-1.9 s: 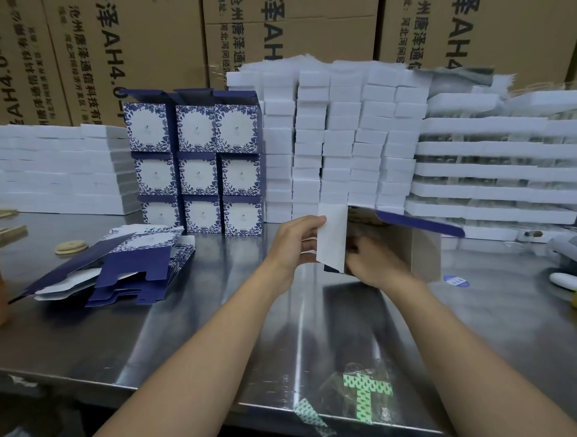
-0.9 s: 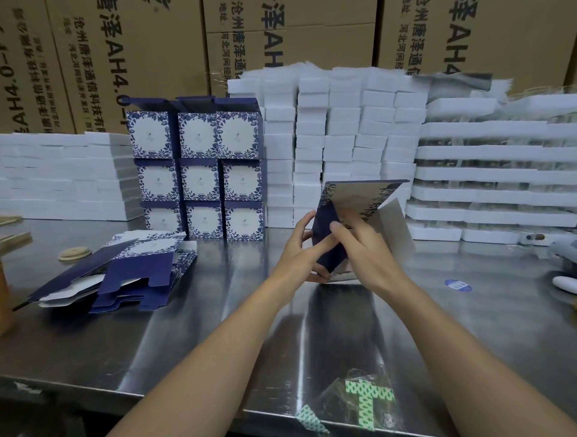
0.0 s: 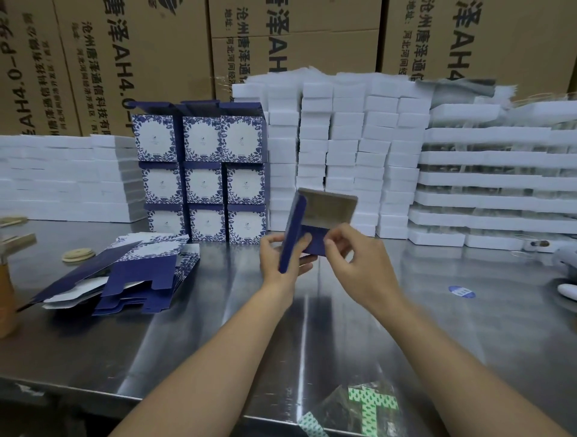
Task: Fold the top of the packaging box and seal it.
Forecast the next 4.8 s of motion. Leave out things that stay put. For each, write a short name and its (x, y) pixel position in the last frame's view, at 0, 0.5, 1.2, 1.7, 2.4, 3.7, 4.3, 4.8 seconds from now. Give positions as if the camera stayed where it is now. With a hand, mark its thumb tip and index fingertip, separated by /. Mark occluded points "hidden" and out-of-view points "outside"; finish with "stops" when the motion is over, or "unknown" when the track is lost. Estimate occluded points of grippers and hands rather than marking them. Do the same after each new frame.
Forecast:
navy and white floral box: (317, 225) (320, 218) (322, 212) (332, 209) (329, 210) (326, 249) (325, 245) (333, 256)
left hand: (310, 238)/(289, 239) (307, 231)/(311, 241) (298, 238)/(326, 254) (313, 235)/(329, 267) (310, 240)/(333, 258) (294, 238)/(309, 243) (306, 216)/(316, 239) (317, 216)/(312, 210)
right hand: (330, 241)/(326, 245) (330, 237)/(320, 266) (327, 245)/(318, 261) (331, 251)/(327, 263) (334, 251)/(334, 264) (346, 223)/(351, 206) (327, 235)/(346, 212) (347, 259)/(349, 269)

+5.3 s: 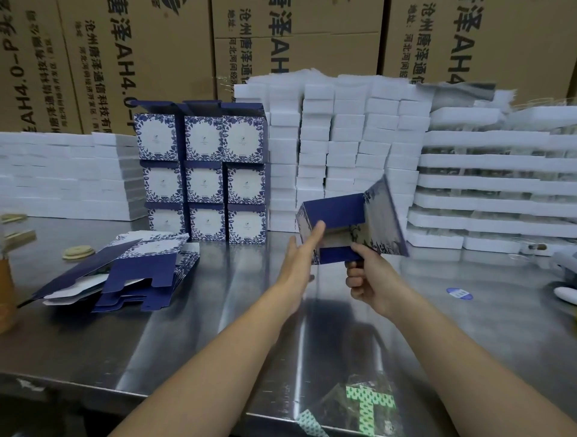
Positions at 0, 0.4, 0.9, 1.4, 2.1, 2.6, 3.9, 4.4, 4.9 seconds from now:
navy and white floral box: (341, 229) (338, 229) (336, 217) (341, 227) (345, 224) (335, 222) (321, 230) (330, 262) (332, 259)
left hand: (325, 224)/(300, 233) (322, 244)/(341, 268) (317, 239)/(345, 273) (327, 242)/(347, 256) (322, 254)/(345, 261) (314, 240)/(336, 249) (281, 209)/(300, 217) (298, 234)/(300, 243) (324, 242)/(336, 210)
right hand: (349, 248)/(355, 266) (348, 245)/(343, 267) (334, 242)/(334, 273) (347, 245)/(323, 257) (344, 244)/(316, 253) (342, 244)/(319, 254) (333, 251)/(340, 214) (342, 241)/(347, 259) (354, 240)/(357, 205)

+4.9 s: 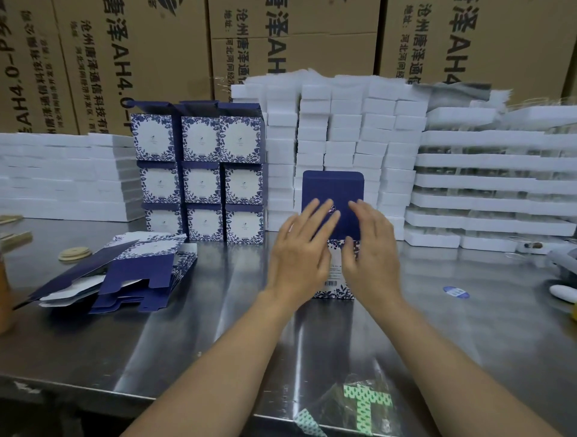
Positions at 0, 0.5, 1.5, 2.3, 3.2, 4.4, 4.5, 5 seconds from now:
left hand: (322, 242)/(333, 210) (329, 244)/(330, 236) (324, 242)/(325, 237) (319, 243)/(320, 238) (317, 243)/(315, 238) (305, 264)/(314, 232) (309, 264)/(314, 235) (328, 247)/(329, 239)
right hand: (352, 240)/(354, 205) (336, 247)/(332, 237) (336, 243)/(332, 240) (340, 244)/(339, 240) (348, 243)/(344, 241) (357, 267)/(348, 234) (355, 267)/(345, 238) (340, 250)/(335, 240)

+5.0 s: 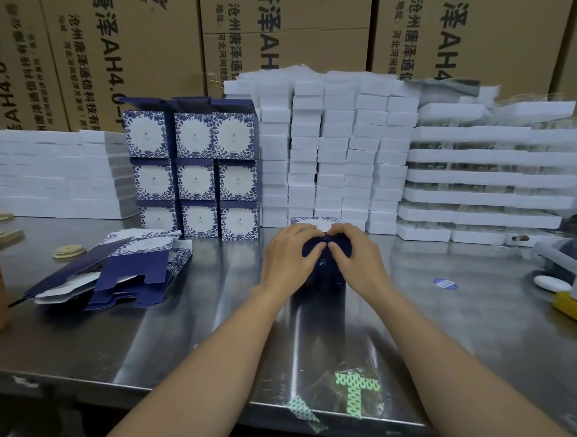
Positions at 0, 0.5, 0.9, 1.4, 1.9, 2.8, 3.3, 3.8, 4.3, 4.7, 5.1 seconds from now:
navy and white floral box: (320, 253) (319, 255) (319, 255) (318, 260) (318, 259) (319, 258) (319, 257) (317, 254) (300, 247) (305, 259) (274, 229)
left hand: (321, 241)/(322, 233) (315, 238)/(319, 233) (314, 238)/(317, 233) (316, 242)/(317, 237) (317, 240)/(318, 238) (304, 240)/(304, 235) (298, 240)/(301, 232) (295, 238)/(298, 228) (280, 202)/(281, 204) (345, 215)/(332, 232) (285, 240)/(301, 239)
right hand: (333, 244)/(328, 235) (330, 240)/(325, 235) (330, 239)/(323, 234) (328, 241)/(324, 238) (328, 240)/(326, 240) (338, 242)/(336, 241) (343, 243)/(340, 240) (341, 252)/(339, 233) (310, 252)/(319, 229) (312, 249)/(325, 239) (306, 282)/(315, 291)

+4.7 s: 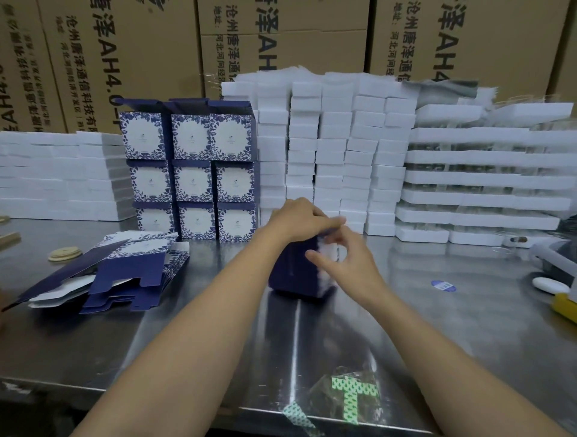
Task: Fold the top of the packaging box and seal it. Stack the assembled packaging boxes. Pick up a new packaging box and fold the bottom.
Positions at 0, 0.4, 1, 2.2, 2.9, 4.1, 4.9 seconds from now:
navy and white floral box: (302, 261) (273, 231) (277, 232) (275, 211) stops
navy and white floral box: (114, 257) (114, 257) (114, 257) (114, 257) (128, 261) (297, 198) (329, 230)
left hand: (343, 218)/(330, 234) (283, 242)/(299, 241) (275, 219)/(267, 209) (258, 197)/(260, 198) (178, 255)/(149, 250) (249, 213)/(257, 214) (285, 216)/(308, 219)
right hand: (309, 252)/(323, 242) (303, 284)/(312, 294) (295, 259)/(309, 237) (293, 226)/(294, 199) (299, 243)/(306, 216) (397, 218)/(377, 227) (360, 220)/(336, 236)

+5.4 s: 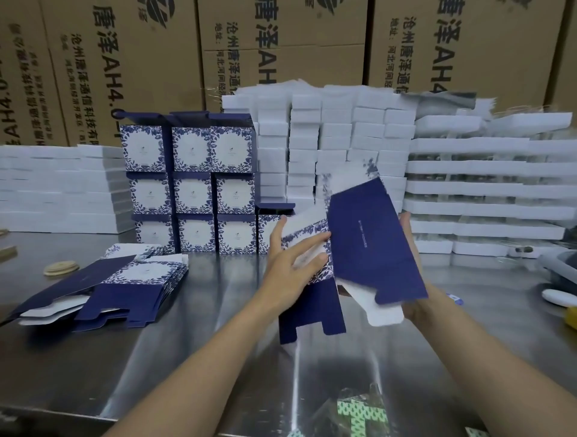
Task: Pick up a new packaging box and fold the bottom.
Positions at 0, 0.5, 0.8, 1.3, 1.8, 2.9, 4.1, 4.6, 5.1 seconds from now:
navy and white floral box: (338, 257) (323, 259) (324, 246) (321, 231) (318, 264) (327, 266) (332, 267) (338, 229) (336, 227)
left hand: (327, 254)/(329, 234) (293, 254)/(276, 234) (304, 235)/(298, 254) (287, 224)/(304, 228) (277, 232)/(290, 243) (272, 278)/(305, 242) (273, 228)/(280, 217) (333, 258)/(319, 281) (317, 254)/(315, 273)
right hand: (399, 211)/(345, 226) (370, 240)/(361, 252) (341, 237)/(364, 260) (359, 222)/(338, 224) (339, 256)/(353, 241) (363, 266)/(353, 243) (356, 264)/(373, 282) (328, 248)/(339, 268) (329, 259)/(332, 270)

